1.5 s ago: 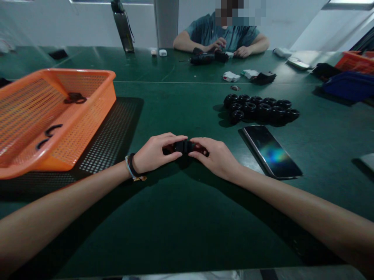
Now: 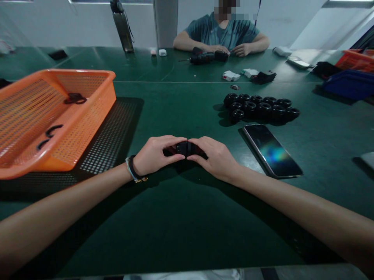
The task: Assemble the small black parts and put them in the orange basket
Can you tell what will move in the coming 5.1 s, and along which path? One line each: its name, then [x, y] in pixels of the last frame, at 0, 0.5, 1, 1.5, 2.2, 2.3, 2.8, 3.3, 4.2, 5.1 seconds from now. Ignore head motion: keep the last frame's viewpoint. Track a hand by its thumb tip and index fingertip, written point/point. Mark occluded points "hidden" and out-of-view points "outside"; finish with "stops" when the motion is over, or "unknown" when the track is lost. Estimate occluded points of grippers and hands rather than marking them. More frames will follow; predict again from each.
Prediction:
left hand: [185, 156]/[187, 142] [186, 157]/[189, 143] [186, 156]/[189, 140] [187, 157]/[188, 146] [188, 158]/[187, 149] [188, 158]/[186, 148] [188, 158]/[187, 148] [188, 159]/[187, 150] [189, 160]/[186, 149] [189, 154]/[190, 152]

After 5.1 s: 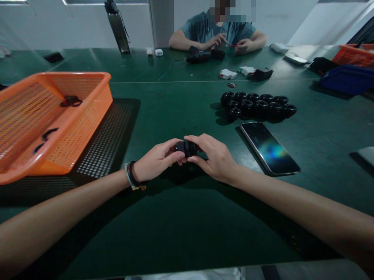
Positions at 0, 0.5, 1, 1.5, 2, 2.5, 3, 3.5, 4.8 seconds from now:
left hand: [186, 154]/[187, 152] [189, 151]/[189, 146] [193, 157]/[186, 143] [190, 152]/[187, 152] [188, 155]/[188, 150] [188, 155]/[185, 144] [189, 153]/[186, 153] [189, 156]/[187, 148] [188, 155]/[189, 149]
right hand: [188, 159]/[184, 143] [190, 155]/[187, 142] [188, 148]/[186, 144] [191, 156]/[187, 141] [190, 157]/[185, 144] [188, 150]/[185, 145] [190, 157]/[184, 142] [188, 156]/[184, 145] [190, 160]/[186, 144]

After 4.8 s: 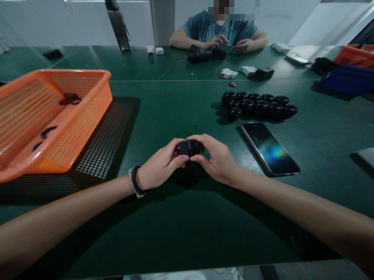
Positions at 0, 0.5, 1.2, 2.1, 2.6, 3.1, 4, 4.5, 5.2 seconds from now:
left hand: [188, 155]/[189, 149] [189, 156]/[186, 144] [187, 147]/[184, 150] [189, 150]/[187, 153] [190, 151]/[187, 145] [191, 154]/[187, 144] [189, 154]/[187, 149] [189, 155]/[187, 147] [191, 154]/[186, 156]
right hand: [190, 160]/[186, 144] [189, 150]/[186, 145] [187, 151]/[183, 139] [190, 159]/[184, 141] [189, 149]/[187, 144] [188, 146]/[186, 146] [189, 151]/[187, 144] [188, 147]/[186, 147] [190, 153]/[187, 144]

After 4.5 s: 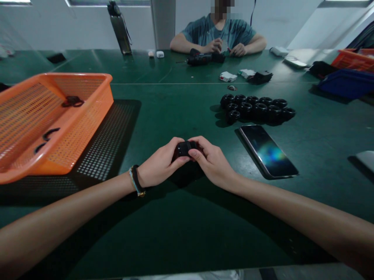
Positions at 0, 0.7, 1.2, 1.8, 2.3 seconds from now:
round black plastic part: [186, 149] [188, 149] [183, 145] [247, 95] [250, 115]
left hand: [188, 157]/[186, 149] [190, 157]/[185, 158] [183, 151]/[183, 136] [187, 161]/[192, 157] [188, 168]/[194, 165]
right hand: [187, 149]/[185, 149] [189, 155]/[186, 146] [183, 155]/[183, 140] [238, 98]/[247, 90] [242, 120]/[247, 112]

